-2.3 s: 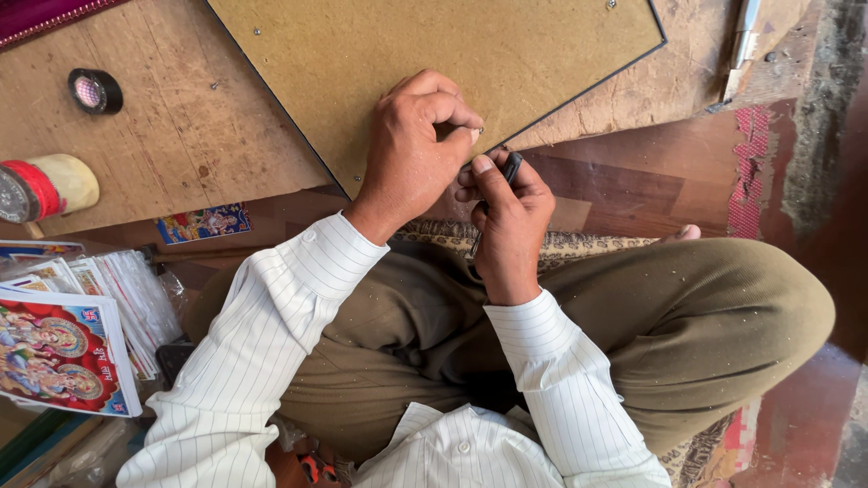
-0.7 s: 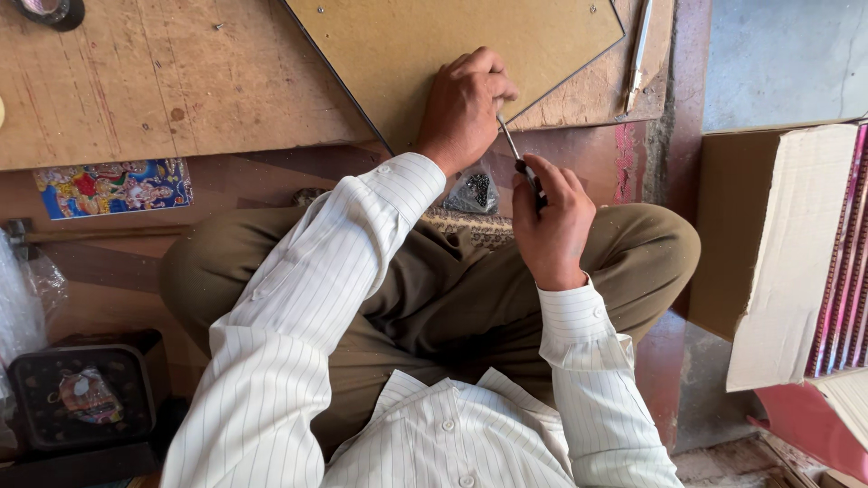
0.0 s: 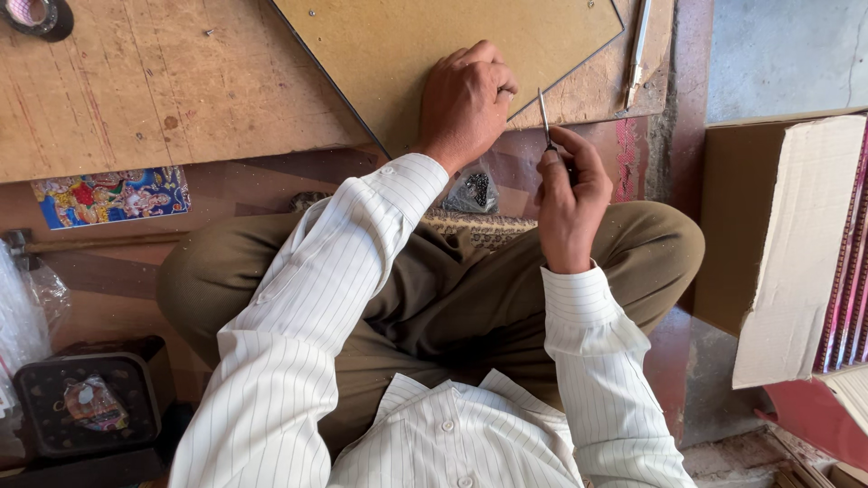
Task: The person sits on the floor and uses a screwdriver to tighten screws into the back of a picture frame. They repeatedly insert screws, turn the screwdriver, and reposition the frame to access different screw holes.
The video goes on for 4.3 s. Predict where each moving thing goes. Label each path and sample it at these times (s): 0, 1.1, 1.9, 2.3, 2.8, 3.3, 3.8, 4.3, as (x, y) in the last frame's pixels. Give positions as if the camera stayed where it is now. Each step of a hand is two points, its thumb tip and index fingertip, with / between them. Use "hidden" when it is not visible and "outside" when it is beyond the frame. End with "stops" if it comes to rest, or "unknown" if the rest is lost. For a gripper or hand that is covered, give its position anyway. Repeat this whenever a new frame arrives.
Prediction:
black-handled screwdriver: (552, 144) (527, 146) (531, 142) (518, 134) stops
right hand: (550, 156)/(552, 132) (528, 155)/(525, 132) (539, 137)/(530, 126) (519, 141)/(517, 112) (517, 139)/(520, 122) (510, 142)/(518, 124) (503, 145)/(516, 129) (515, 143)/(521, 115)

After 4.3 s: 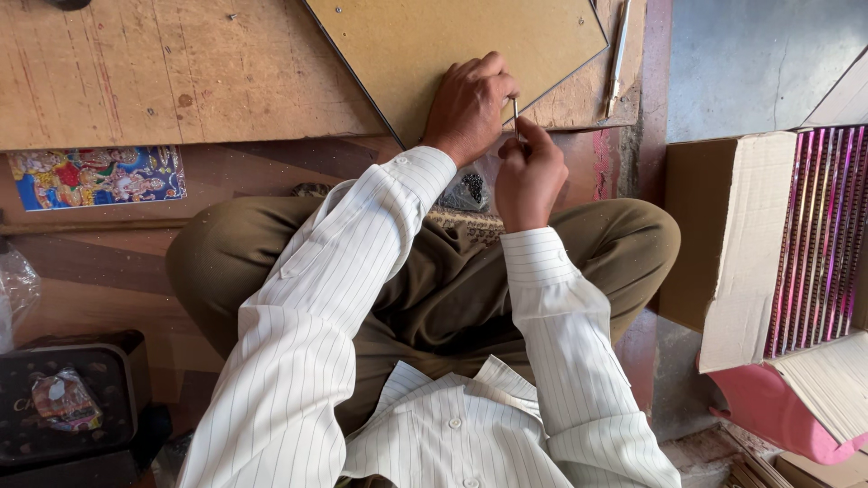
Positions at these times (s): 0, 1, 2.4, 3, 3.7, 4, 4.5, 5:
black-handled screwdriver: (518, 136) (540, 127) (528, 131) (563, 142) (559, 132) (557, 127) (560, 121) (560, 119)
right hand: (517, 141)/(522, 116) (536, 138)/(535, 115) (525, 131)/(524, 112) (563, 125)/(560, 113) (556, 134)/(559, 119) (559, 127)/(555, 119) (563, 119)/(560, 113) (564, 117)/(560, 110)

